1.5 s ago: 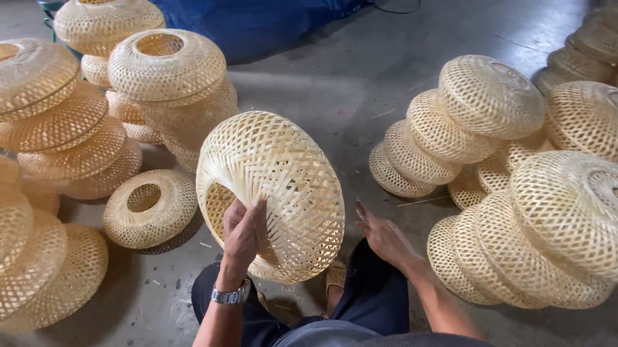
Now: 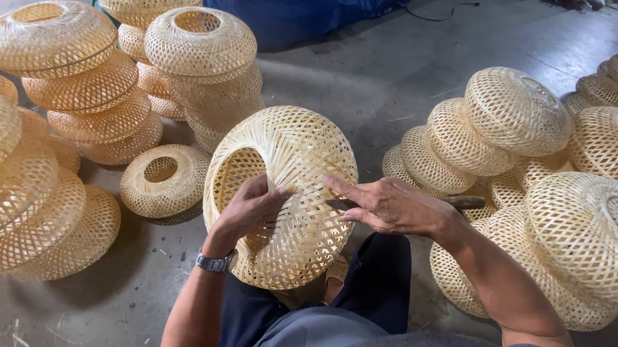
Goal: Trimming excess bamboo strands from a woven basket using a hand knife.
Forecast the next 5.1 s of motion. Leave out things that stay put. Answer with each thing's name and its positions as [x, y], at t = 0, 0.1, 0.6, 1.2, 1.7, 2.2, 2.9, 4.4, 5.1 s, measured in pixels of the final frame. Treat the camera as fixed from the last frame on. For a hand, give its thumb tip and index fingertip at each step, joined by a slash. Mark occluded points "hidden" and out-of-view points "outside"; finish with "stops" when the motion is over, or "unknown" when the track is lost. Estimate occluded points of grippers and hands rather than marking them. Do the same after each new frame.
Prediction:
round woven bamboo basket: [281, 196] [281, 196] [283, 196] [262, 184] [279, 196] [280, 200] [276, 202] [261, 203] [263, 202]
hand knife with wooden handle: [406, 203] [406, 203] [409, 180] [397, 218] [389, 212] [380, 205] [378, 205] [386, 208] [387, 177]
left hand: [285, 188]/[291, 192] [286, 189]/[291, 192] [282, 189]/[288, 190] [280, 188]/[284, 184] [272, 189]/[279, 192] [281, 195]/[289, 199] [285, 201]/[295, 194] [292, 211]/[293, 190] [286, 217]/[289, 201]
right hand: [346, 221]/[324, 173] [345, 219]/[322, 176] [357, 178]/[348, 143] [340, 209]/[326, 175] [357, 195]/[353, 160] [329, 224]/[317, 187] [329, 226]/[314, 187] [320, 208]/[301, 181] [367, 163]/[369, 141]

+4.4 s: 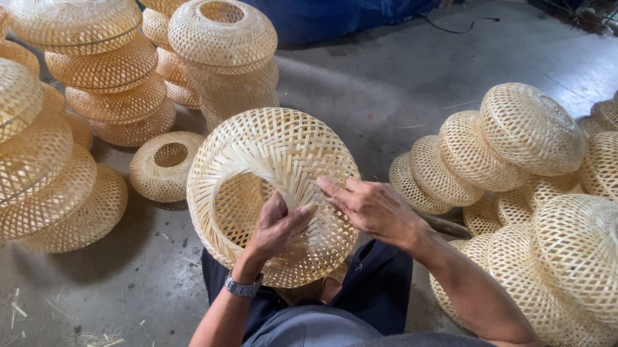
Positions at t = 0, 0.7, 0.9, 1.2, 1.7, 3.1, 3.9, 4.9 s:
round woven bamboo basket: [275, 197] [277, 197] [273, 193] [264, 197] [267, 195] [245, 195] [251, 192] [250, 189]
hand knife with wooden handle: [401, 212] [401, 182] [376, 201] [367, 228] [370, 232] [339, 214] [347, 205] [342, 211]
left hand: [305, 208]/[307, 187] [299, 212]/[302, 197] [292, 214]/[297, 199] [279, 212]/[286, 205] [243, 186]/[258, 182] [257, 217]/[253, 192] [253, 204]/[247, 181] [257, 209]/[249, 185]
right hand: [334, 206]/[318, 178] [382, 167]/[385, 145] [353, 195]/[358, 165] [329, 213]/[339, 172] [327, 219]/[343, 180] [301, 206]/[302, 188] [308, 199]/[310, 180] [305, 204]/[309, 187]

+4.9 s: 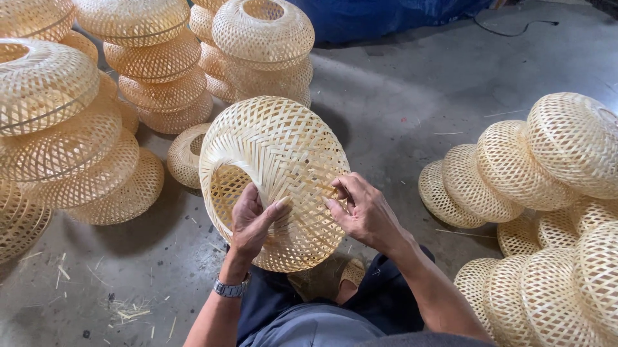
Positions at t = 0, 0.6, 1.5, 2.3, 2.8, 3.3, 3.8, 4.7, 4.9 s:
round woven bamboo basket: [275, 183] [278, 188] [271, 183] [263, 180] [275, 186] [275, 185] [278, 188] [283, 182] [277, 192]
hand knife with wooden handle: [365, 214] [362, 232] hidden [385, 204] [390, 205] [395, 206] [400, 207] [394, 215] [371, 235]
left hand: [281, 203]/[275, 179] [264, 193]/[273, 181] [293, 197]/[288, 173] [295, 207]/[291, 178] [292, 212]/[290, 183] [280, 221]/[283, 189] [280, 223]/[284, 188] [274, 222]/[283, 189] [268, 185]/[274, 170]
right hand: [328, 204]/[333, 186] [331, 220]/[336, 210] [366, 219]/[365, 186] [329, 199]/[324, 158] [345, 185]/[336, 161] [390, 170]/[383, 156] [345, 213]/[330, 170] [382, 166]/[372, 162] [341, 205]/[334, 190]

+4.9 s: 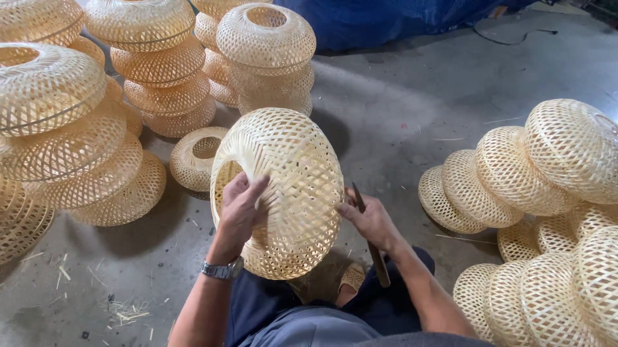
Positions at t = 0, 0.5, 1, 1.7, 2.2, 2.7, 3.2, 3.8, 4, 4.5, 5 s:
round woven bamboo basket: [278, 193] [282, 176] [276, 171] [257, 179] [256, 181] [259, 187] [270, 191] [258, 183] [266, 184] [258, 183] [268, 192]
hand knife with wooden handle: [371, 236] [368, 226] [368, 217] [367, 218] [368, 220] [381, 212] [395, 204] [377, 231] [378, 223] stops
left hand: [269, 185]/[276, 171] [266, 186]/[270, 172] [266, 192]/[267, 176] [281, 194]/[276, 184] [284, 196]/[279, 185] [286, 197]/[281, 186] [283, 200]/[283, 188] [295, 200]/[284, 197] [299, 200]/[289, 193] [299, 202]/[287, 196] [293, 202]/[289, 190]
right hand: [342, 206]/[335, 191] [330, 211]/[335, 192] [329, 205]/[334, 188] [316, 204]/[324, 159] [314, 207]/[316, 163] [316, 202]/[308, 172] [346, 194]/[338, 156] [317, 217]/[317, 169] [320, 211]/[321, 161] [317, 208]/[314, 163] [335, 192]/[324, 163]

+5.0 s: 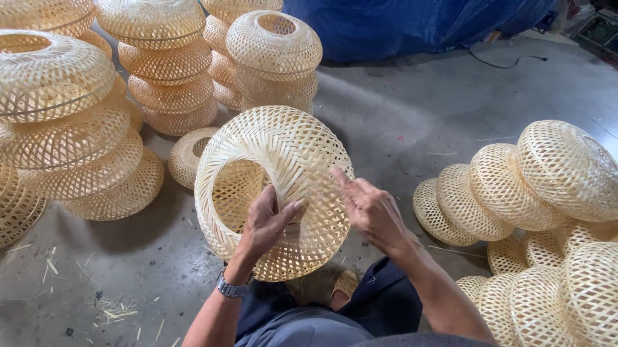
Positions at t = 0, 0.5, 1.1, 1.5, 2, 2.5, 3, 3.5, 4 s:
round woven bamboo basket: [274, 192] [273, 189] [275, 189] [281, 188] [289, 194] [285, 187] [290, 190] [305, 185] [339, 176]
hand knife with wooden handle: [382, 225] [383, 224] [384, 216] [390, 224] [398, 232] [405, 222] [400, 228] [395, 234] hidden
left hand: [299, 203]/[294, 191] [301, 202]/[296, 191] [300, 203]/[296, 192] [309, 204]/[306, 190] [299, 202]/[299, 188] [306, 207]/[308, 194] [306, 202]/[305, 193] [323, 199]/[324, 184] [363, 203]/[364, 192]
right hand: [340, 195]/[331, 166] [324, 211]/[323, 172] [330, 209]/[313, 183] [351, 201]/[341, 171] [351, 209]/[355, 170] [339, 213]/[325, 180] [360, 208]/[352, 179] [356, 217]/[359, 179] [395, 215]/[405, 183]

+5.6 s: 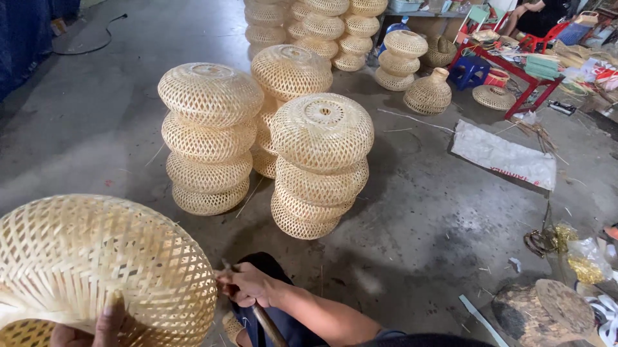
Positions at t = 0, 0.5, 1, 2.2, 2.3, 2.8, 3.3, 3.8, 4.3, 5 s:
round woven bamboo basket: [97, 280] [96, 259] [103, 228] [112, 219] [111, 229] [99, 237] [107, 227] [131, 228] [115, 241] [104, 245]
hand knife with wooden handle: [255, 307] [253, 310] [258, 304] [261, 302] [261, 307] [257, 306] [268, 244] [241, 223] [232, 238] [226, 218]
right hand: [220, 272]/[220, 285] [228, 266]/[216, 294] [231, 249]/[224, 272] [230, 245]/[220, 268] [230, 248]/[226, 274] [222, 269]/[219, 285] [242, 220]/[232, 212] [205, 253]/[219, 208] [180, 269]/[200, 198] [189, 229]/[190, 195]

